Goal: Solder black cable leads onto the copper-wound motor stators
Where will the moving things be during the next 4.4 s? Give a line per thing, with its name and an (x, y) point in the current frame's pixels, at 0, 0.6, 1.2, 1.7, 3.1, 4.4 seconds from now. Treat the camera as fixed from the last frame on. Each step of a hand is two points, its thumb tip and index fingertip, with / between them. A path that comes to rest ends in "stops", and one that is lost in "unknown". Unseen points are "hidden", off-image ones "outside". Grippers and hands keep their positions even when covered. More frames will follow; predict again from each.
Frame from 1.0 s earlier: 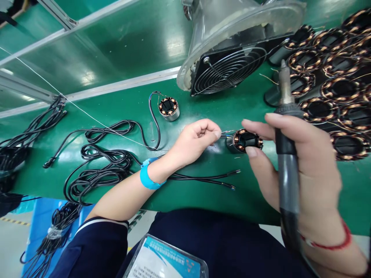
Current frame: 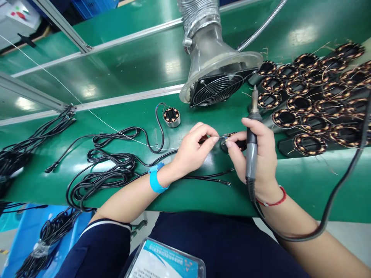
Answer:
soldering iron: (252, 139) (257, 139) (281, 158) (285, 189) (272, 157) (257, 149)
black power cable: (113, 163) (115, 163) (120, 161) (127, 159) (127, 160) (123, 161)
thin solder wire: (93, 114) (107, 108) (111, 110) (121, 114) (123, 117) (120, 106)
left hand: (219, 137)/(217, 142) (215, 142)/(215, 147) (215, 143)/(216, 148) (215, 146)/(216, 151) (213, 144)/(216, 149) (224, 147)/(224, 151)
right hand: (226, 143)/(240, 119) (229, 144)/(239, 120) (252, 150)/(265, 123) (260, 175)/(263, 163) (243, 150)/(251, 124) (231, 147)/(242, 125)

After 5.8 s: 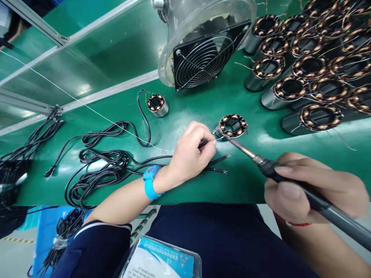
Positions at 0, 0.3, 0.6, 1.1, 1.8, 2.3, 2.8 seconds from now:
soldering iron: (301, 193) (296, 191) (293, 191) (291, 193) (259, 140) (235, 132) (242, 135)
copper-wound stator: (231, 127) (231, 127) (231, 127) (231, 127) (231, 127) (222, 131) (226, 138)
black power cable: (106, 160) (106, 160) (107, 160) (107, 161) (104, 162) (97, 163) (97, 163)
thin solder wire: (90, 107) (95, 112) (97, 115) (98, 117) (83, 111) (56, 107) (53, 110)
left hand: (211, 141)/(212, 146) (210, 141)/(212, 146) (210, 141)/(212, 146) (210, 140)/(212, 146) (210, 139)/(212, 143) (210, 136)/(204, 141) (224, 134)/(211, 139)
right hand: (272, 176)/(266, 170) (261, 173)/(258, 172) (264, 175)/(260, 174) (256, 171)/(259, 173) (233, 140)/(225, 110) (221, 137)/(214, 112) (221, 141)/(218, 117)

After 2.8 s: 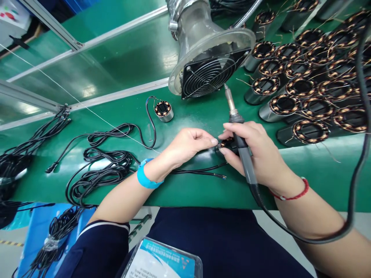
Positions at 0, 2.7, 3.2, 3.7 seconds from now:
black power cable: (109, 134) (115, 125) outside (41, 56)
left hand: (226, 141)/(213, 145) (102, 141)/(100, 132) outside (159, 150)/(158, 154)

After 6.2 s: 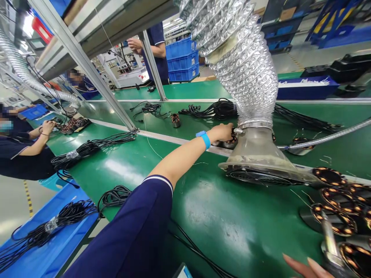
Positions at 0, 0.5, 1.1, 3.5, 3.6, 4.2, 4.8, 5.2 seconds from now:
copper-wound stator: hidden hidden hidden hidden hidden outside (258, 253) (233, 247)
bunch of copper-wound stators: (228, 139) (221, 137) (234, 226) (206, 195) (227, 231) hidden hidden hidden
thin solder wire: (148, 143) (148, 143) (148, 143) (148, 143) (148, 143) (148, 143) (151, 162) (154, 158)
left hand: (230, 138)/(231, 129) (222, 136)/(221, 131) (213, 207)/(229, 217) (203, 198)/(202, 196) (224, 235)/(220, 228) (204, 172)/(203, 167) (208, 219)/(208, 219) (218, 214)/(212, 222)

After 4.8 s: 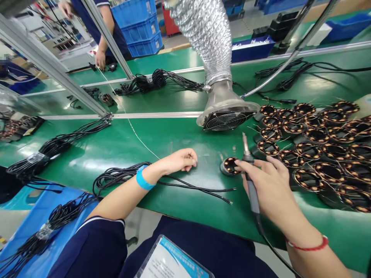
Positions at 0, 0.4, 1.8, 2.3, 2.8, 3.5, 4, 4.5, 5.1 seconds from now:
soldering iron: (250, 178) (234, 178) (243, 175) hidden hidden (272, 180) (266, 179) (255, 177) (253, 176)
copper-wound stator: (231, 167) (215, 169) (230, 168) stops
black power cable: (119, 176) (119, 176) (119, 176) (134, 174) (139, 145) (152, 142) (158, 140) stops
thin solder wire: (136, 135) (139, 129) (155, 128) (76, 152) (100, 144) (149, 128) (151, 118) (150, 120) (154, 119)
left hand: (196, 162)/(196, 161) (202, 155)/(199, 162) (221, 177)/(223, 182) (110, 181)/(116, 171) (120, 144)/(122, 134) (205, 177)/(201, 177) (206, 177)/(201, 177) (217, 164)/(216, 178) (226, 173)/(219, 176)
right hand: (247, 173)/(237, 162) (221, 178)/(222, 160) (227, 172)/(228, 158) unknown

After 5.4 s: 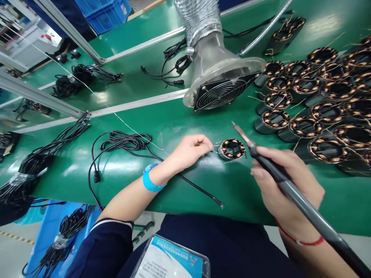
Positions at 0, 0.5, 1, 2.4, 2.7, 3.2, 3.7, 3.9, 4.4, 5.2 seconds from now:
soldering iron: (281, 179) (268, 186) (264, 185) (265, 187) (267, 187) (262, 179) (247, 158) (247, 156) (243, 154) (277, 205)
black power cable: (125, 142) (135, 139) (138, 139) (140, 140) (141, 140) (141, 140) (129, 142) (124, 143) (118, 146) (133, 146)
thin solder wire: (116, 115) (126, 119) (131, 119) (133, 119) (135, 120) (135, 120) (125, 118) (120, 117) (120, 115) (127, 125)
left hand: (212, 147)/(211, 151) (210, 145)/(211, 149) (209, 145)/(209, 148) (212, 144)/(210, 148) (211, 144)/(210, 148) (211, 143)/(210, 148) (213, 143)/(211, 148) (212, 142)/(212, 146) (217, 147)/(212, 150) (212, 156)/(211, 158)
right hand: (249, 166)/(256, 147) (244, 174)/(241, 165) (242, 171)/(237, 166) (241, 175)/(240, 163) (243, 174)/(241, 163) (238, 170)/(247, 151) (226, 152)/(226, 128) (225, 151)/(229, 128) (221, 152)/(228, 130) (253, 190)/(254, 178)

